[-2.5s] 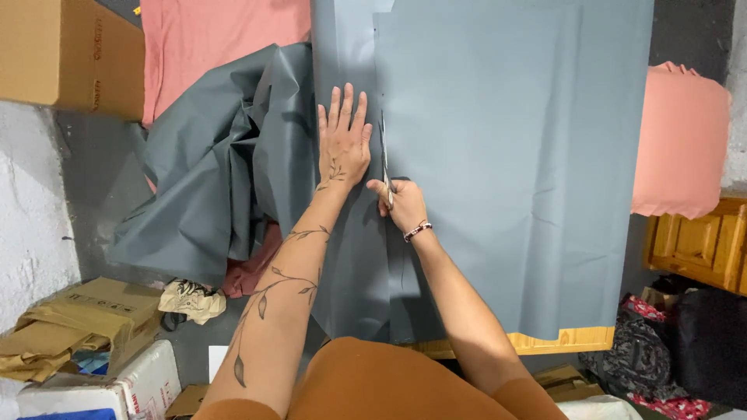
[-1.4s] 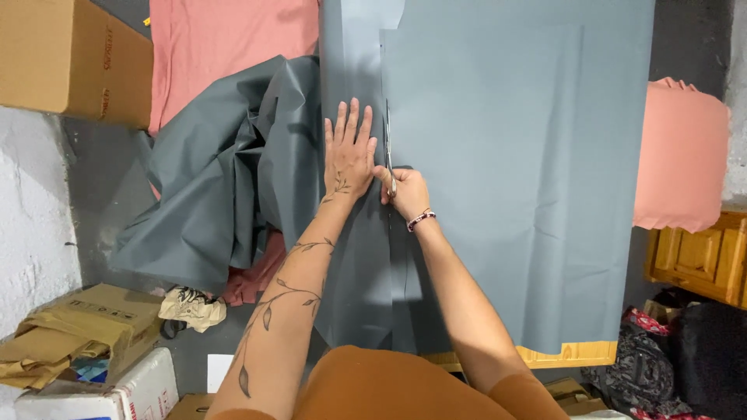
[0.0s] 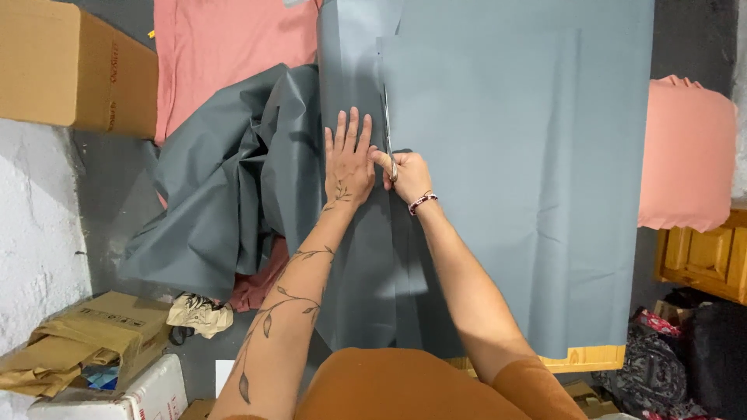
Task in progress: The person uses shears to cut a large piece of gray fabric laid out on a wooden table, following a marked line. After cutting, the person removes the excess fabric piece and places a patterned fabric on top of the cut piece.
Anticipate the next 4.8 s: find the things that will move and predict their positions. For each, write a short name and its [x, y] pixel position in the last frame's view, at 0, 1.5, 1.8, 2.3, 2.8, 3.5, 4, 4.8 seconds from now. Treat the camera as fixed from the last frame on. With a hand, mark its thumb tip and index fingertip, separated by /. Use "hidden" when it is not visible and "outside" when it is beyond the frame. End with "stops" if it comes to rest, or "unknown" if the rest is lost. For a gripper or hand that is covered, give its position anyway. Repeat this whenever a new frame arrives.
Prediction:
metal shears: [389, 142] [386, 114] [386, 105] [385, 109] [454, 248] [595, 341] [693, 375] outside
left hand: [374, 146]/[370, 116] [375, 147]/[370, 116] [374, 146]/[370, 117] [373, 146]/[369, 117] [386, 169]/[376, 142] [513, 350]/[517, 330] [585, 326]/[559, 307] [608, 241]/[572, 237]
right hand: [371, 150]/[383, 182] [370, 128]/[382, 161] [368, 116]/[379, 150] [366, 118]/[380, 151] [448, 265]/[455, 291] [563, 358]/[567, 374] [677, 406]/outside [742, 236]/outside

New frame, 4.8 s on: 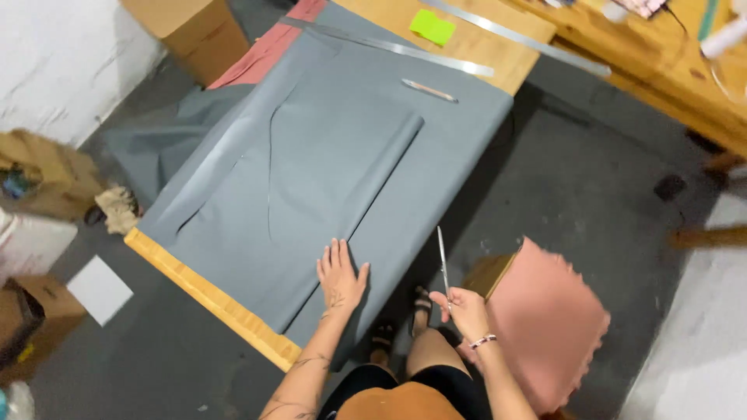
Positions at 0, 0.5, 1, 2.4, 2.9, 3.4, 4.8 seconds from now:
metal shears: [445, 271] [410, 144] [394, 77] [348, 73] [350, 80] [350, 75] [349, 85]
gray rectangular fabric panel: [298, 187] [298, 187] [298, 187] [297, 185] [297, 154] stops
left hand: [365, 264]/[342, 242] [376, 214]/[353, 191] [389, 156]/[387, 130] [341, 174]/[346, 177] [312, 85]/[307, 79] [323, 73]/[312, 60] [322, 76]/[311, 61]
right hand: [431, 294]/[449, 318] [407, 168]/[428, 173] [391, 95]/[406, 105] [348, 86]/[366, 90] [352, 93]/[369, 95] [355, 90]/[375, 89] [352, 99]/[372, 99]

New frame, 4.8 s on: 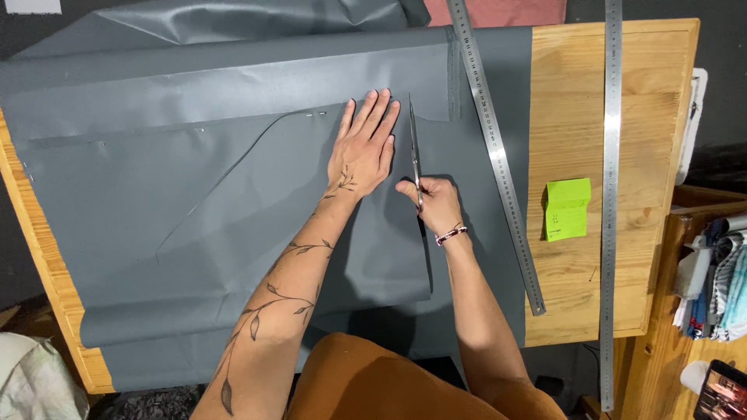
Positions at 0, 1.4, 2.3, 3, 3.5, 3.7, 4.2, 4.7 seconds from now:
metal shears: [416, 161] [463, 125] [472, 91] [473, 91] [472, 90] [469, 91] [466, 92] [457, 94]
left hand: [391, 134]/[400, 103] [403, 150]/[399, 108] [414, 152]/[401, 111] [413, 153]/[400, 110] [412, 153]/[400, 110] [413, 154]/[394, 113] [415, 155]/[395, 114] [415, 158]/[387, 113]
right hand: [397, 183]/[416, 206] [467, 147]/[501, 155] [500, 111]/[523, 88] [496, 114]/[519, 90] [496, 110]/[518, 90] [497, 108]/[518, 89] [490, 115]/[515, 93] [481, 116]/[507, 94]

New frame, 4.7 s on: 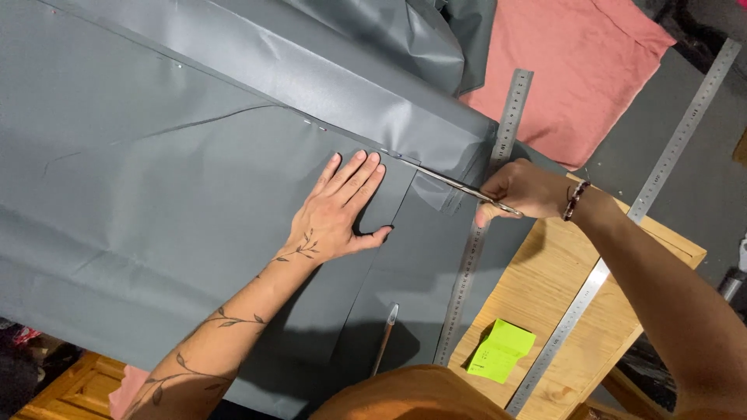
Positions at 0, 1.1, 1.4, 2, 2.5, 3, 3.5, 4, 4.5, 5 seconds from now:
metal shears: [465, 189] [464, 188] [486, 200] [449, 267] [394, 286] [364, 315] [335, 337] [321, 335] [431, 307] [431, 249]
gray rectangular fabric panel: [161, 203] [161, 203] [161, 203] [161, 203] [122, 219] [112, 202] [97, 209] [108, 199] [156, 192] [153, 194]
left hand: [389, 225]/[386, 168] [391, 227]/[386, 168] [396, 229]/[390, 157] [332, 211]/[341, 228] [277, 243]/[273, 267] [225, 267]/[213, 292] [207, 318]/[186, 340] [213, 297]/[190, 318] [376, 229]/[382, 216] [391, 151]/[388, 142]
right hand: [474, 224]/[510, 220] [477, 224]/[507, 225] [476, 237]/[484, 244] [409, 291]/[417, 316] [344, 309]/[355, 330] [301, 328]/[323, 345] [232, 341]/[273, 353] [225, 327]/[262, 348] [384, 316]/[393, 332] [424, 289]/[435, 287]

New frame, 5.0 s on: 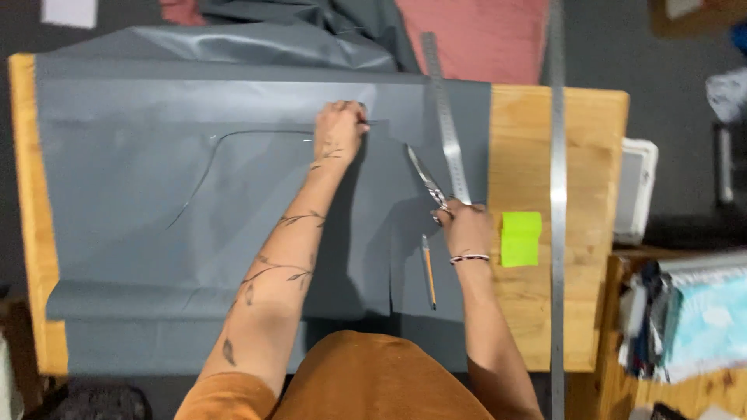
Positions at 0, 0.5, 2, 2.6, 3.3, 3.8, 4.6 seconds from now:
thin gray fabric strip: [233, 133] [229, 135] [305, 237] [299, 266] [302, 306] [486, 299] hidden
left hand: [367, 127]/[362, 121] [360, 123]/[358, 127] [343, 220]/[342, 224] [282, 266]/[280, 265] [309, 321]/[311, 315] [333, 312]/[337, 295] [432, 316]/[429, 295]
right hand: [438, 214]/[445, 209] [375, 121]/[376, 117] [429, 205]/[432, 206] [317, 312]/[315, 286] [294, 299]/[288, 287] [516, 276]/[500, 288] [653, 274]/[662, 262]

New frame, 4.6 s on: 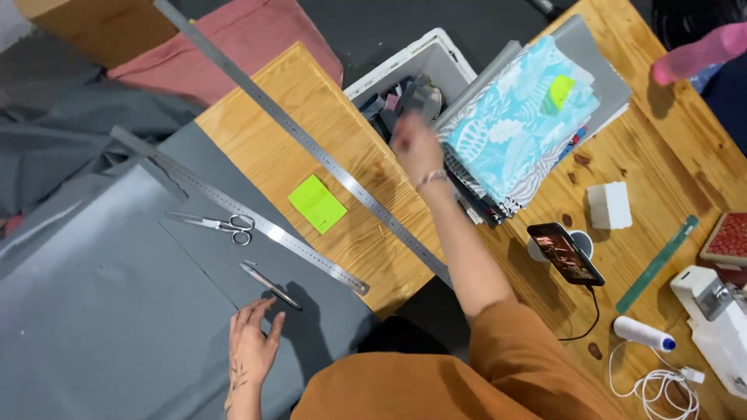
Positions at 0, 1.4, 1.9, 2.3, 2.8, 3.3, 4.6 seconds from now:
gray rectangular fabric panel: [88, 338] [78, 402] outside stops
small metal sewing pins: [381, 230] [383, 218] [257, 251] [198, 301] [157, 320] [177, 307] [97, 366]
left hand: [281, 314]/[274, 299] [199, 409]/[201, 387] outside [144, 352]/[136, 338] [159, 316]/[164, 317] [137, 322]/[143, 325] [33, 403]/[50, 403]
right hand: [406, 143]/[399, 131] [387, 226]/[391, 225] [257, 254]/[257, 251] [198, 301]/[200, 298] [159, 322]/[163, 315] [176, 300]/[180, 302] [102, 367]/[103, 367]

